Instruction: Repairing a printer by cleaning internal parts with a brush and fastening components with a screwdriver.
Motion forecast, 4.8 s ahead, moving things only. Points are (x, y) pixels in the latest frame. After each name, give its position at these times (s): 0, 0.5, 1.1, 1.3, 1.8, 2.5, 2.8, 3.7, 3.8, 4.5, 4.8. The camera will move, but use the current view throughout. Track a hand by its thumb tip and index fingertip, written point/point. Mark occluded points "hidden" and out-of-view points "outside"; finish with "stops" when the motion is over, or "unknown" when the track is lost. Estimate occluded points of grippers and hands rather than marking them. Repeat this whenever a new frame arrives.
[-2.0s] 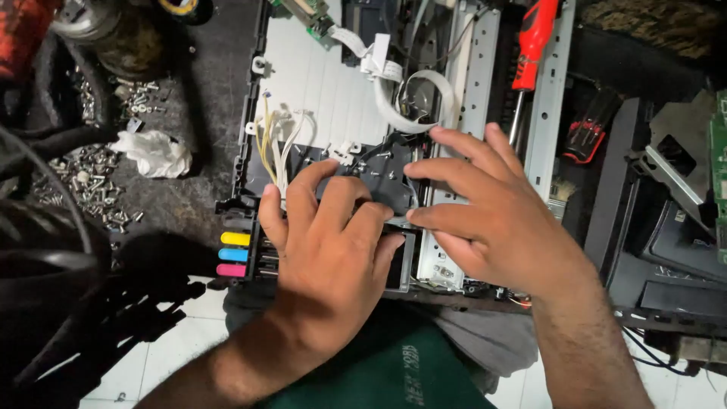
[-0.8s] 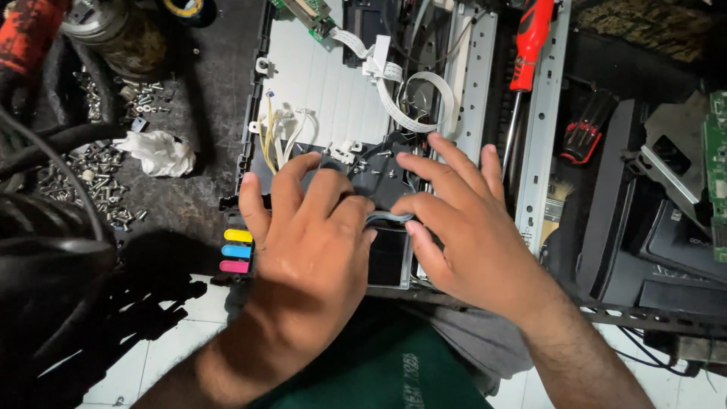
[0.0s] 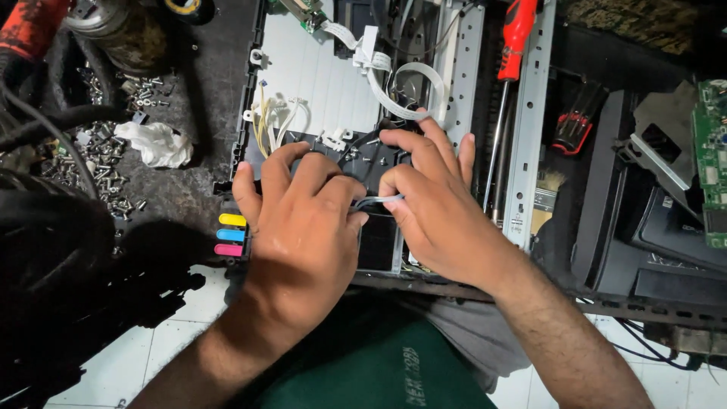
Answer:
left hand: (359, 221)/(359, 199) (357, 220)/(357, 199) (347, 213)/(353, 206) (358, 232)/(355, 185) (264, 245)/(248, 256) (270, 235)/(261, 226) (270, 235)/(258, 219) (358, 221)/(354, 213) (361, 217)/(353, 206) (348, 201)/(348, 215) (350, 212)/(342, 218)
right hand: (401, 203)/(395, 206) (395, 203)/(389, 206) (389, 205)/(390, 206) (385, 207)/(387, 205) (379, 201)/(379, 207) (380, 200)/(381, 209) (386, 201)/(384, 204) (412, 232)/(405, 194) (411, 232)/(402, 197) (385, 203)/(383, 202) (378, 202)/(379, 208)

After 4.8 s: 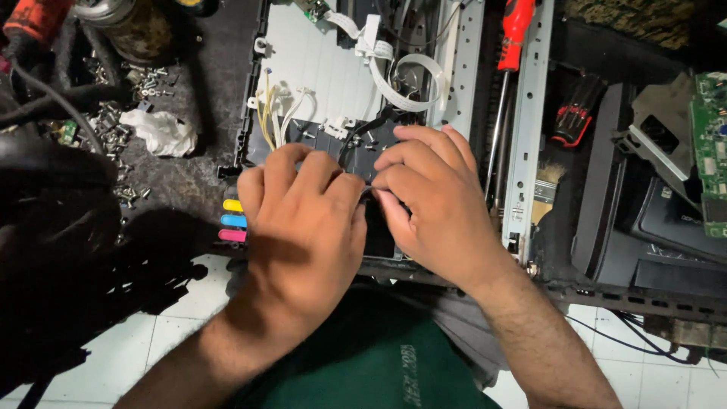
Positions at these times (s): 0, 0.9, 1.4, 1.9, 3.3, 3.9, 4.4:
thin grey tube: (369, 187) (387, 189) (392, 192) (390, 193) (397, 188) stops
left hand: (353, 196)/(346, 202) (345, 190)/(349, 201) (378, 187)/(368, 191) (370, 184)/(365, 194) (397, 193)/(373, 178) (396, 184)/(385, 190) (390, 190)/(385, 186)
right hand: (381, 189)/(381, 194) (433, 219)/(404, 192) (425, 219)/(406, 194) (436, 214)/(405, 194) (457, 189)/(417, 185) (606, 147)/(594, 132) (492, 66)/(528, 57)

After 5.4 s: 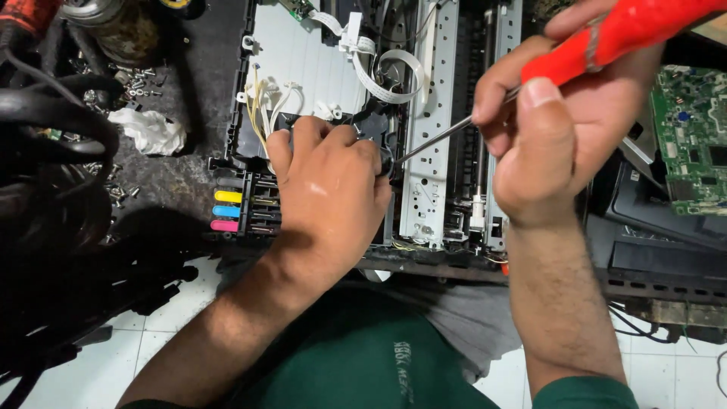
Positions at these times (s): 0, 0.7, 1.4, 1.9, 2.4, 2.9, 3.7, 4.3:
long red-handled screwdriver: (551, 68) (547, 129) (586, 152) (403, 162) (390, 169) (383, 174) (609, 149) (511, 120)
thin grey tube: (389, 166) (385, 176) (372, 179) (362, 180) (355, 181) (355, 180) (373, 181) (373, 181)
left hand: (379, 177)/(368, 176) (368, 172)/(359, 167) (341, 165)/(344, 162) (339, 173)/(337, 169) (335, 175)/(335, 166) (251, 202)/(248, 197) (220, 212)/(216, 203) (226, 239)/(254, 251)
right hand: (535, 81)/(556, 38) (535, 140)/(563, 99) (589, 167)/(613, 148) (374, 178)/(377, 173) (370, 176)/(393, 186) (381, 180)/(394, 194) (592, 168)/(600, 133) (529, 139)/(547, 119)

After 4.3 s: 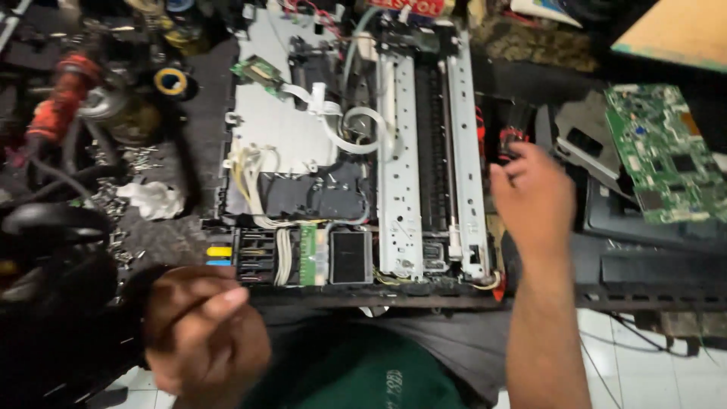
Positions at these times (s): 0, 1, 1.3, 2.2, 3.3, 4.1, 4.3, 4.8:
wooden paintbrush with red tip: (495, 227) (495, 227) (495, 227) (588, 225) (576, 230) (637, 286) (634, 291) (607, 273)
left hand: (215, 289)/(239, 297) (207, 313)/(209, 269) (190, 280)/(143, 247) (208, 263)/(195, 232) (389, 314)/(351, 299) (472, 285)/(488, 209) (468, 281)/(483, 214) (504, 283)/(476, 205)
right hand: (496, 167)/(510, 148) (512, 264)/(522, 248) (491, 288)/(510, 241) (581, 302)/(583, 281) (463, 288)/(537, 260) (671, 365)/(649, 337) (681, 350)/(672, 327) (641, 308)/(621, 294)

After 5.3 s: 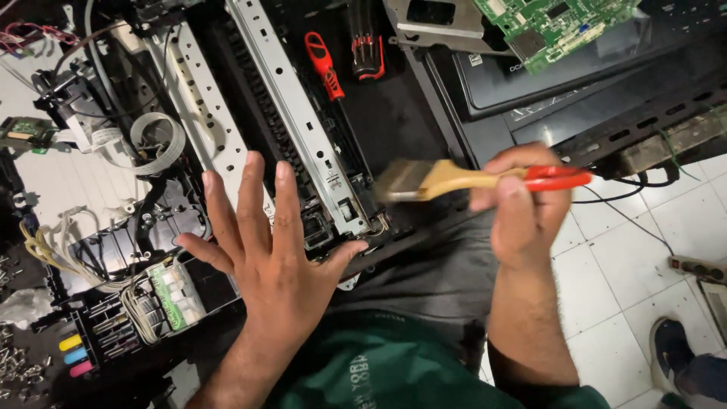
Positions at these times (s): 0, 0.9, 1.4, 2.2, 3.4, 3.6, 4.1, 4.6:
wooden paintbrush with red tip: (451, 178) (436, 182) (407, 208) (470, 156) (278, 212) (279, 228) (248, 225) (256, 217)
left hand: (376, 237)/(282, 167) (380, 242)/(267, 165) (370, 244)/(266, 166) (358, 255)/(286, 173) (292, 280)/(161, 215) (275, 301)/(129, 259) outside outside
right hand: (501, 179)/(488, 174) (482, 191)/(471, 178) (453, 253)/(443, 222) (544, 204)/(548, 171) (314, 243)/(319, 212) (311, 239)/(307, 218) (278, 233)/(282, 217) (291, 218)/(290, 209)

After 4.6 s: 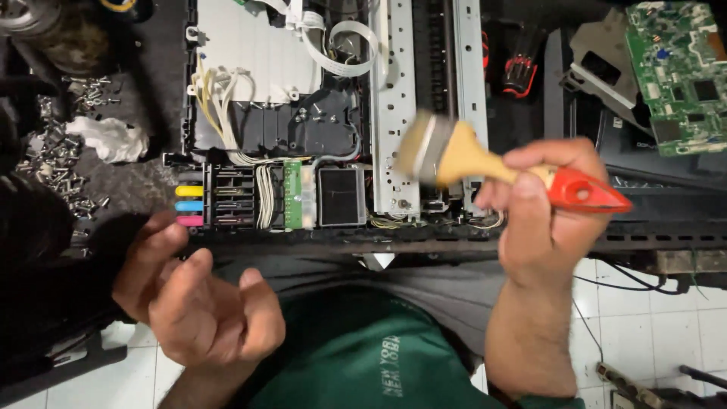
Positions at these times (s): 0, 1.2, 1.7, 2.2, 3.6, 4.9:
wooden paintbrush with red tip: (468, 159) (586, 165) (562, 136) (569, 132) (545, 145) (470, 60)
opened printer chassis: (335, 75) (335, 75) (336, 78) (345, 76) (344, 77) (347, 85)
left hand: (237, 271)/(203, 262) (196, 240)/(192, 215) (188, 233)/(184, 201) (202, 231)/(193, 197) (202, 253)/(209, 254) (234, 248)/(234, 246)
right hand: (517, 173)/(508, 166) (601, 240)/(622, 214) (551, 218)/(571, 184) (547, 208)/(573, 174) (557, 221)/(545, 187) (512, 85)/(504, 72)

